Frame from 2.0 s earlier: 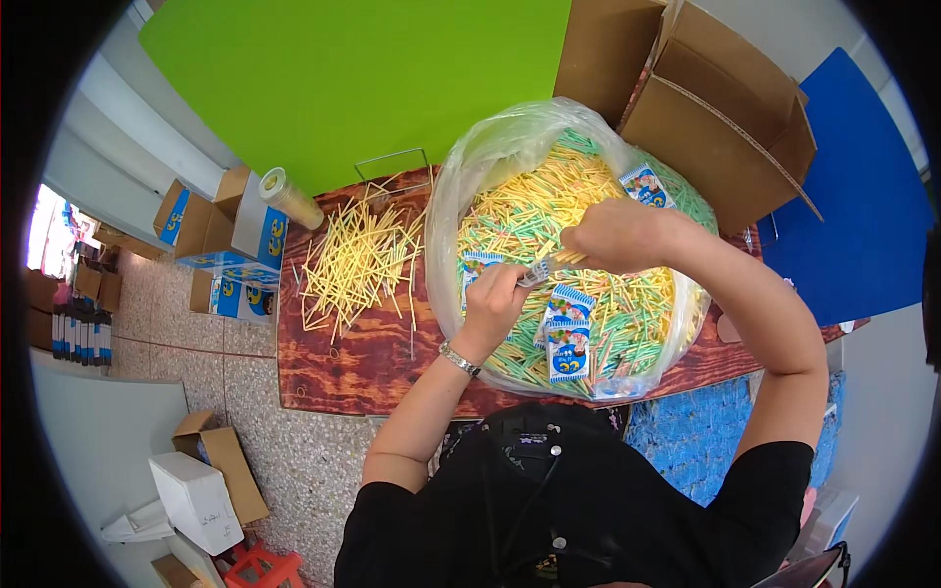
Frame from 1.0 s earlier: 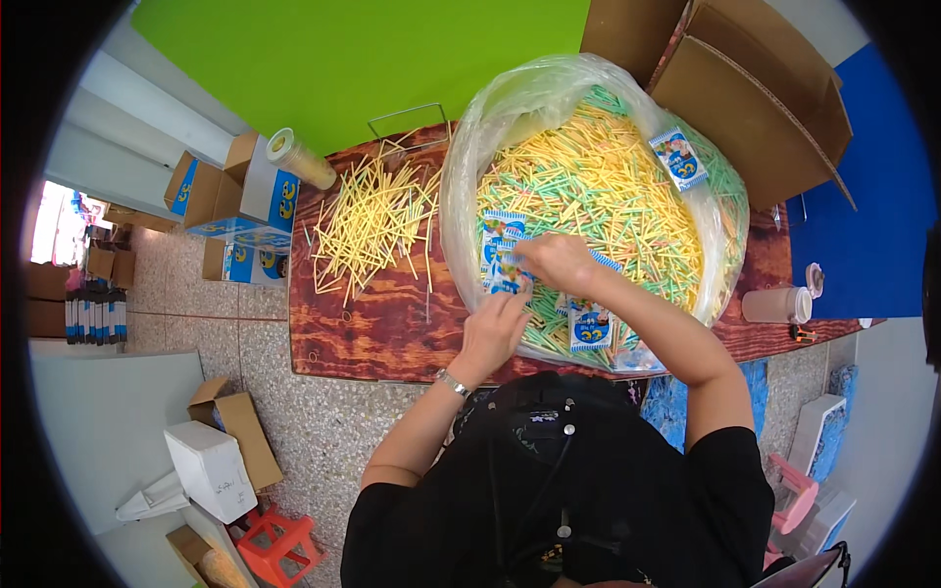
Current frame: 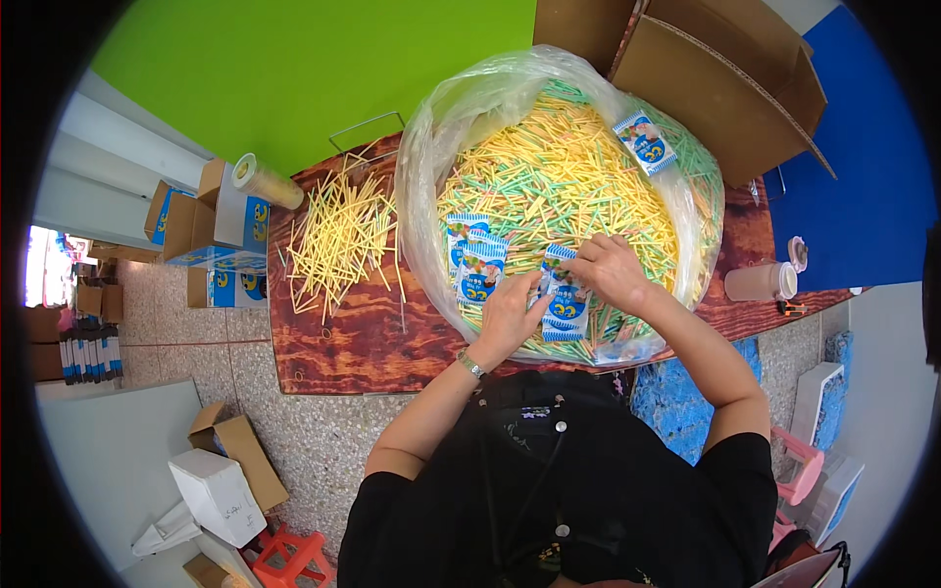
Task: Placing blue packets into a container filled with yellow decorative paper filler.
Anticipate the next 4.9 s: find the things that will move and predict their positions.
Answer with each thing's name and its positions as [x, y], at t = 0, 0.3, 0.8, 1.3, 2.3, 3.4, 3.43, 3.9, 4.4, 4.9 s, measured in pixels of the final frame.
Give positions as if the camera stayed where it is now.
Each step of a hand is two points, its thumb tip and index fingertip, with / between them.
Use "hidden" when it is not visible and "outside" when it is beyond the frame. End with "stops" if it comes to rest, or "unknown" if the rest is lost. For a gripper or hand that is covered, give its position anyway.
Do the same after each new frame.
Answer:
blue candy packet: [560, 268] [555, 265] [517, 219] [504, 221] [503, 224] [551, 210] [551, 210] [532, 202] [512, 224] [503, 238]
bunch of yellow candy straws: hidden hidden hidden hidden [543, 119] [576, 171] [576, 171] [571, 219] [590, 203] [544, 221]
left hand: [549, 299]/[538, 275] [552, 275]/[545, 265] [522, 248]/[508, 255] [513, 253]/[501, 262] [504, 252]/[496, 261] [546, 223]/[555, 215] [544, 223]/[554, 214] [531, 210]/[547, 201] [508, 241]/[500, 235] [510, 242]/[494, 236]
right hand: [580, 280]/[575, 268] [568, 254]/[568, 240] [536, 181]/[528, 177] [541, 146]/[545, 139] [551, 134]/[551, 124] [564, 180]/[544, 176] [566, 179]/[545, 176] [561, 225]/[551, 238] [586, 215]/[597, 220] [560, 239]/[583, 230]

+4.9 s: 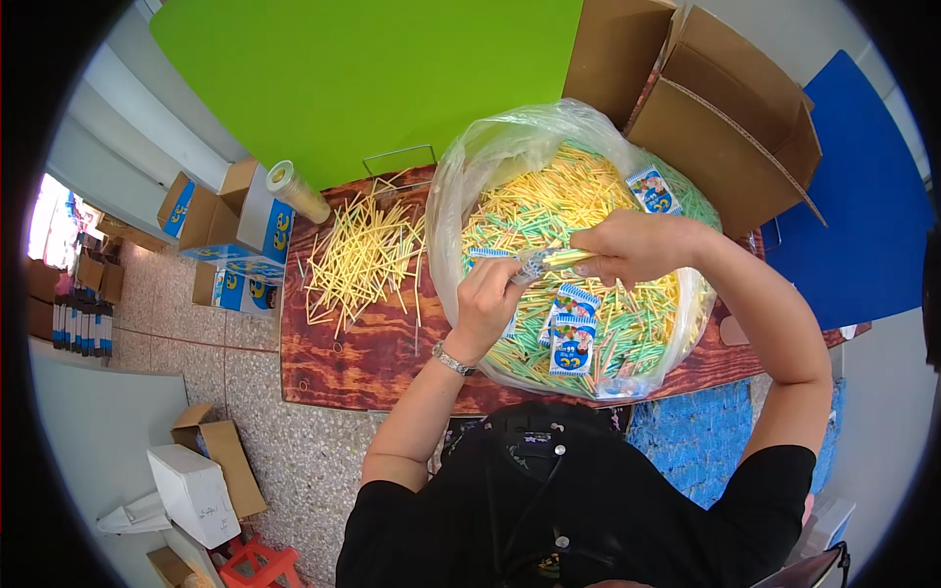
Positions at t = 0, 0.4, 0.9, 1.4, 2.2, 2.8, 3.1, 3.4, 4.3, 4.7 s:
blue candy packet: [529, 269] [532, 275] [522, 284] [500, 327] [512, 302] stops
blue candy packet: [573, 303] [573, 303] [573, 303] [568, 300] [568, 308] [542, 284] [530, 287] [536, 291] [536, 302] [539, 300]
left hand: [531, 275]/[518, 268] [527, 282]/[525, 266] [531, 299]/[520, 272] [492, 335]/[478, 338] [559, 319]/[554, 318] [543, 303]/[519, 311] [532, 307]/[507, 316] [534, 308]/[514, 316] [539, 318]/[519, 322] [541, 315]/[516, 322]
right hand: [580, 273]/[599, 267] [590, 270]/[600, 249] [563, 282]/[539, 241] [581, 328]/[582, 308] [575, 299]/[583, 286] [547, 183]/[556, 182] [540, 187]/[552, 184] [547, 180]/[550, 178] [543, 189]/[551, 184] [550, 184]/[551, 175]

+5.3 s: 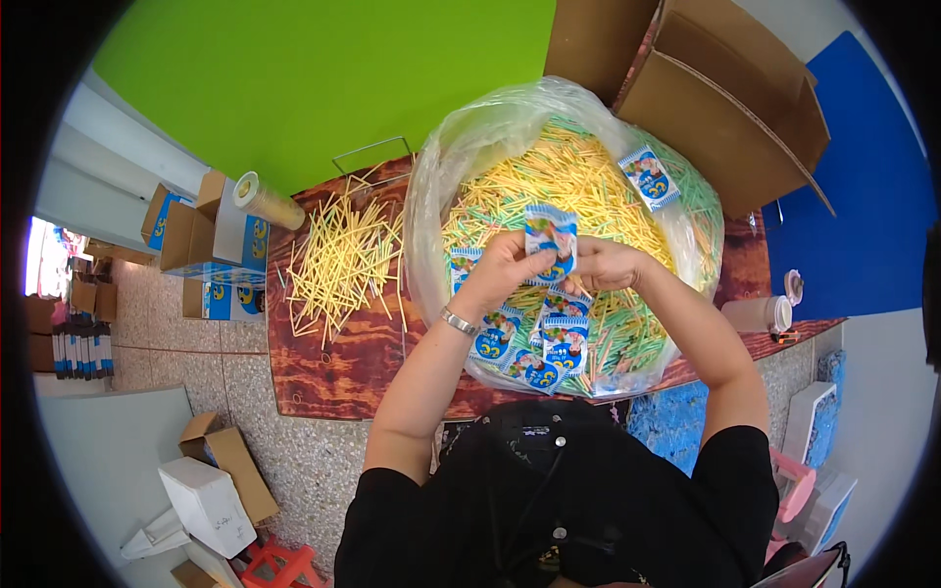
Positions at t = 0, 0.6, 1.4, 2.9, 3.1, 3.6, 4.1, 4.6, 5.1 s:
blue candy packet: [550, 243] [554, 262] [531, 272] [490, 333] hidden hidden hidden hidden hidden
blue candy packet: [566, 304] [566, 304] [566, 304] [538, 324] [532, 317] [536, 295] [535, 292] [532, 294] [528, 207]
bunch of yellow candy straws: [579, 265] [592, 208] [566, 259] hidden hidden hidden hidden hidden hidden
left hand: [546, 254]/[555, 241] [556, 271]/[564, 259] [526, 281]/[520, 275] [495, 332]/[480, 306] [519, 317]/[515, 297] [540, 313]/[525, 316] [532, 306]/[511, 311] [531, 309]/[511, 314] [536, 220]/[541, 210]
right hand: [559, 258]/[550, 265] [581, 209]/[557, 203] [583, 273]/[594, 256] [551, 316]/[553, 307] [549, 300]/[549, 289] [547, 292]/[545, 281] [515, 189]/[525, 181] [522, 177]/[520, 170] [561, 220]/[562, 235]

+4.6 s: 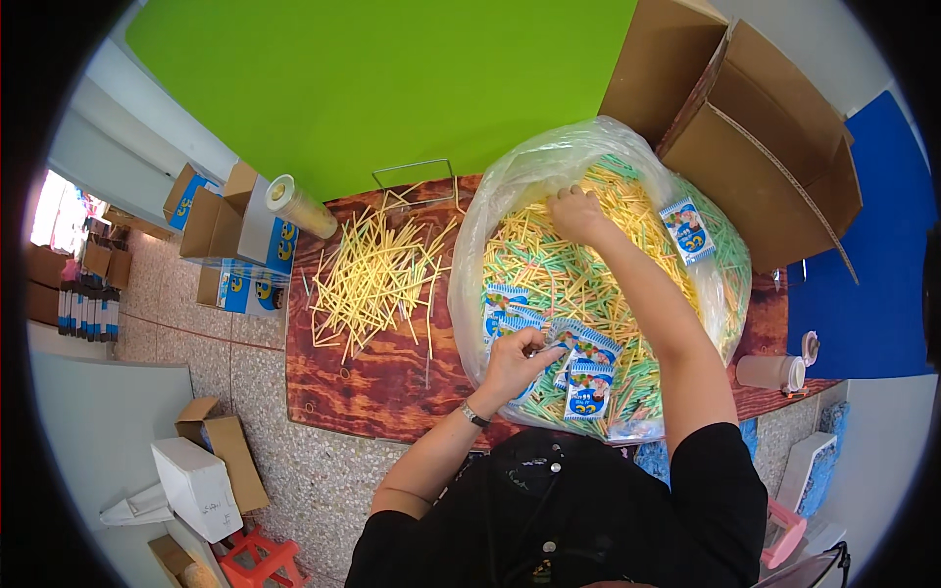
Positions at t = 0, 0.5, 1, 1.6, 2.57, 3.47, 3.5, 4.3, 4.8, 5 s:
blue candy packet: [562, 335] [578, 260] [606, 295] [601, 330] [572, 351] [523, 388] [523, 388] [536, 388] stops
blue candy packet: [594, 350] [594, 350] [594, 350] [594, 350] [594, 350] [575, 371] [574, 372] [579, 358] [563, 341] [565, 343]
bunch of yellow candy straws: hidden [604, 269] [617, 295] [640, 271] [590, 309] hidden hidden hidden hidden hidden
left hand: [559, 351]/[539, 354] [578, 267]/[583, 257] [594, 297]/[599, 286] [591, 322]/[596, 308] [566, 326]/[561, 315] [512, 392]/[500, 351] [513, 389]/[500, 348] [572, 374]/[568, 361] [565, 346]/[561, 336] [554, 333]/[546, 314]
right hand: [561, 214]/[559, 206] [600, 267]/[598, 281] [605, 289]/[592, 294] [630, 276]/[617, 263] [608, 332]/[620, 306] [560, 374]/[559, 356] [570, 376]/[568, 355] [594, 359]/[594, 348] [573, 326]/[566, 310] [581, 317]/[574, 290]

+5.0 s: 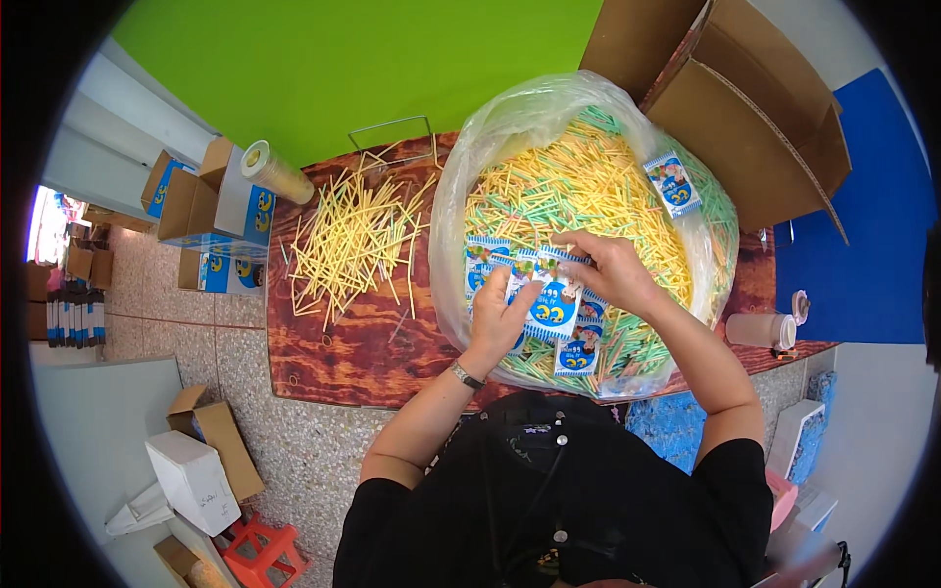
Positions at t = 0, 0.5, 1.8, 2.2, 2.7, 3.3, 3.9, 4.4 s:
blue candy packet: [553, 294] [554, 283] [547, 282] [547, 281] [524, 237] [524, 199] [511, 261] [509, 276]
bunch of yellow candy straws: hidden hidden hidden [586, 148] [605, 177] [575, 250] [607, 148] [603, 171]
left hand: [540, 285]/[532, 266] [546, 291]/[544, 282] [543, 299]/[526, 303] [542, 299]/[525, 302] [536, 244]/[533, 247] [538, 212]/[545, 224] [510, 286]/[495, 290] [507, 292]/[492, 292]
right hand: [568, 267]/[560, 240] [563, 270]/[562, 256] [568, 169]/[572, 157] [571, 165]/[572, 157] [606, 165]/[592, 169] [574, 253]/[561, 245] [606, 155]/[609, 157] [575, 163]/[571, 155]

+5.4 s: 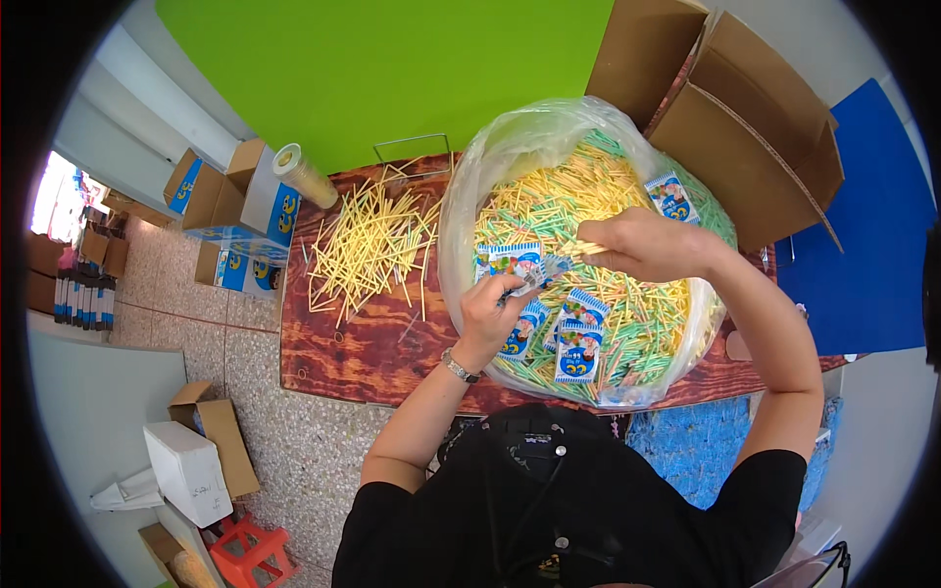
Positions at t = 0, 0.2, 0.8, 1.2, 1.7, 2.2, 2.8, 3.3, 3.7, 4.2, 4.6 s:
blue candy packet: [541, 275] [539, 280] [528, 265] [487, 273] [499, 265] stops
blue candy packet: [582, 310] [582, 310] [582, 310] [539, 317] [541, 301] [535, 283] [533, 279] [574, 218] [568, 273] [563, 271] [553, 272]
bunch of yellow candy straws: [584, 247] [574, 266] hidden hidden hidden hidden hidden hidden hidden hidden hidden
bunch of yellow candy straws: hidden hidden hidden hidden hidden hidden hidden [608, 277] [623, 228] [626, 229] [590, 256]
left hand: [532, 290]/[518, 285] [533, 292]/[520, 286] [535, 295]/[527, 279] [492, 293]/[491, 272] [534, 307]/[535, 304] [530, 302]/[520, 303] [531, 297]/[523, 298] [574, 225]/[583, 218] [564, 270]/[575, 258] [559, 285]/[555, 281] [550, 288]/[534, 283]
right hand: [590, 262]/[599, 248] [588, 274]/[596, 258] [565, 293]/[533, 231] [542, 327]/[539, 303] [548, 290]/[554, 277] [574, 185]/[578, 180] [581, 180]/[584, 174] [596, 259]/[589, 273] [616, 229]/[601, 231] [615, 241]/[610, 244] [599, 273]/[613, 261]

